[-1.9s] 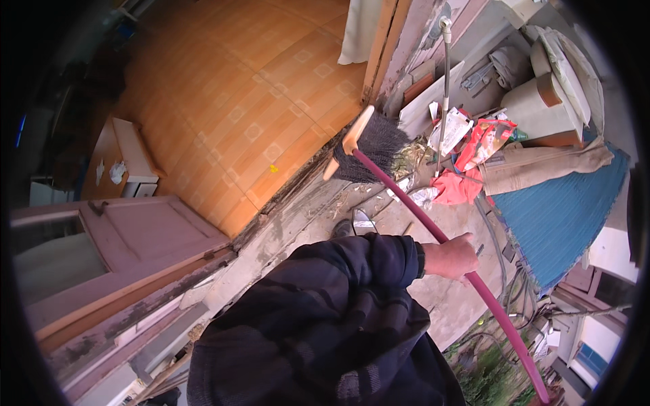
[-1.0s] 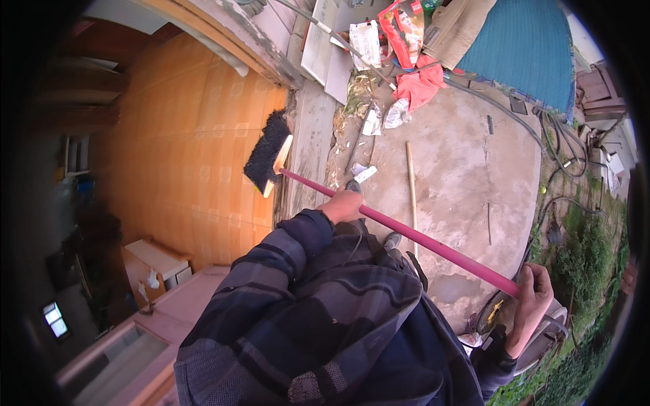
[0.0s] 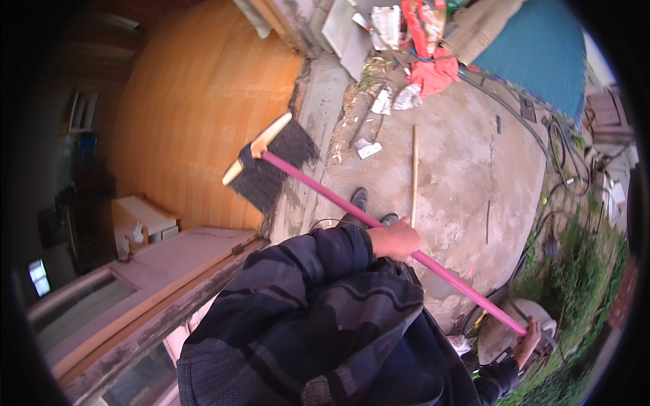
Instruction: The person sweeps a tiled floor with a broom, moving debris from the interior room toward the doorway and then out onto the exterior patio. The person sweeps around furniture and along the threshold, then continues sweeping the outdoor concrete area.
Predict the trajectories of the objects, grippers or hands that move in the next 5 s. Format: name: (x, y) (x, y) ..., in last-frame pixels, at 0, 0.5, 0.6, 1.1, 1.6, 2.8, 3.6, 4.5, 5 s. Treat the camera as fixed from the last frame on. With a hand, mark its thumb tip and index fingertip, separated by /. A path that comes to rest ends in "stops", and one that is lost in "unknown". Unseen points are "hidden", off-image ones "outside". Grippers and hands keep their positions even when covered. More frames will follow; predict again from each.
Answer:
pink broom handle: (396, 242) (382, 177) (384, 190) (406, 266) (425, 296) (417, 215) (424, 264) (365, 234) (395, 235)
black-bristled broom head: (270, 162) (246, 120) (253, 140) (275, 228) (309, 248) (323, 218) stops
left hand: (406, 266)/(405, 253) (357, 168)/(356, 165) (359, 183)/(357, 180) (386, 261)/(381, 256) (411, 302)/(407, 292) (435, 255)/(433, 254) (426, 294)/(421, 287) (349, 252)/(353, 246) (417, 307)/(423, 296)
right hand: (533, 319)/(529, 317) (537, 246)/(530, 246) (534, 246)/(528, 249) (539, 284)/(537, 288) (549, 321)/(545, 324) (480, 322)/(476, 326) (474, 303)/(482, 307) (478, 286)/(486, 285) (454, 272)/(459, 267)

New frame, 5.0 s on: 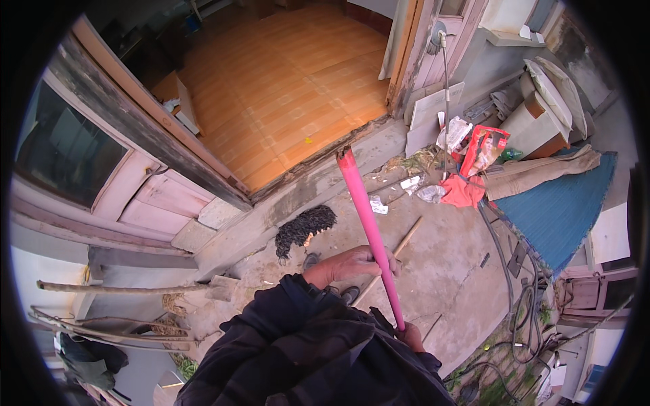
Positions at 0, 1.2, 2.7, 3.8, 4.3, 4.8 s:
pink broom handle: (377, 244) (392, 242) (357, 295) (372, 312) (378, 304) (390, 291)
left hand: (385, 272)/(392, 272) (404, 284)/(397, 270) (328, 288)/(323, 289) (338, 301)/(332, 300) stops
right hand: (392, 330)/(397, 329) (388, 339)/(386, 339) (386, 360)/(388, 372) (392, 366)/(391, 371) (388, 375)/(395, 368) (397, 366)/(408, 354)

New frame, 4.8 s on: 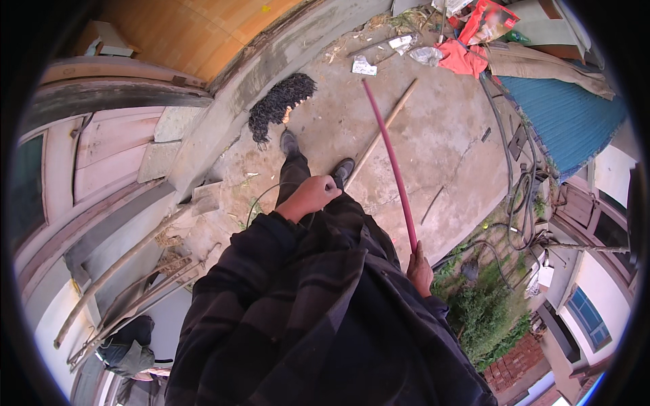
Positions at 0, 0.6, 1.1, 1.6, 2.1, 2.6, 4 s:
pink broom handle: (395, 167) (387, 174) (386, 192) (381, 189) (385, 192) (387, 193) (381, 192)
right hand: (411, 257)/(422, 242) (410, 252)/(418, 240) (414, 259)/(420, 248) (409, 262)/(414, 250) (410, 265)/(417, 244) (411, 257)/(412, 250) (405, 250)/(406, 260)

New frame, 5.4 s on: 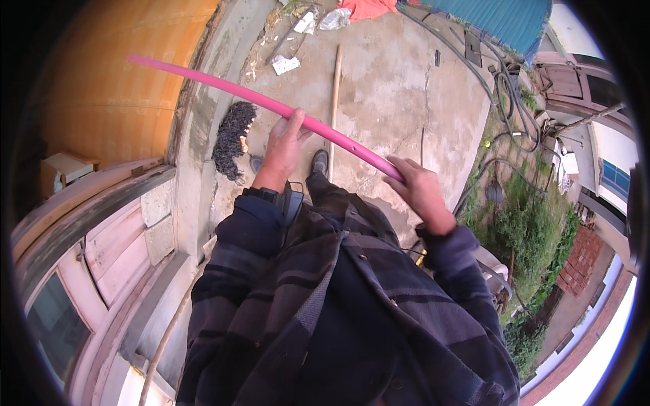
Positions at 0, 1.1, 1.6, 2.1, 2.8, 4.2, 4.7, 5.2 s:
pink broom handle: (289, 113) (318, 87) (313, 101) (326, 110) (316, 122) (328, 142) (319, 139) (316, 142)
left hand: (298, 111)/(307, 114) (253, 168)/(262, 172) (263, 166)/(270, 168) (267, 126)/(263, 125) (325, 138)/(325, 113) (337, 146)/(333, 139) (327, 147)/(321, 134) (313, 160)/(307, 146)
right hand: (389, 178)/(391, 160) (334, 69)/(347, 73) (334, 92)/(344, 89) (340, 109)/(342, 105) (330, 126)/(322, 116) (335, 150)/(332, 144) (323, 138)/(323, 135) (325, 143)/(331, 143)

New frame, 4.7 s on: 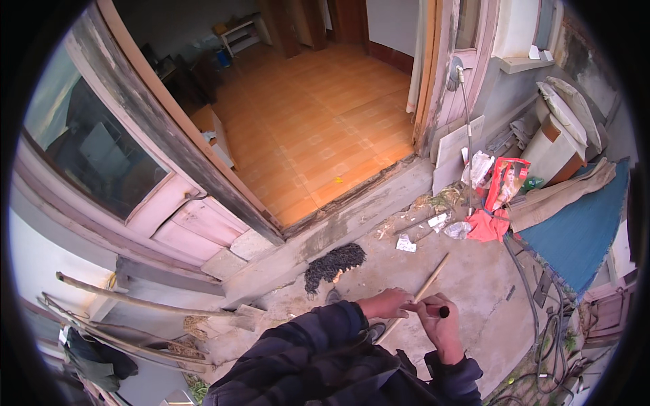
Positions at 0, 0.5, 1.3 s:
left hand: (407, 316)/(409, 306) (389, 320)/(392, 309) (398, 316)/(406, 305)

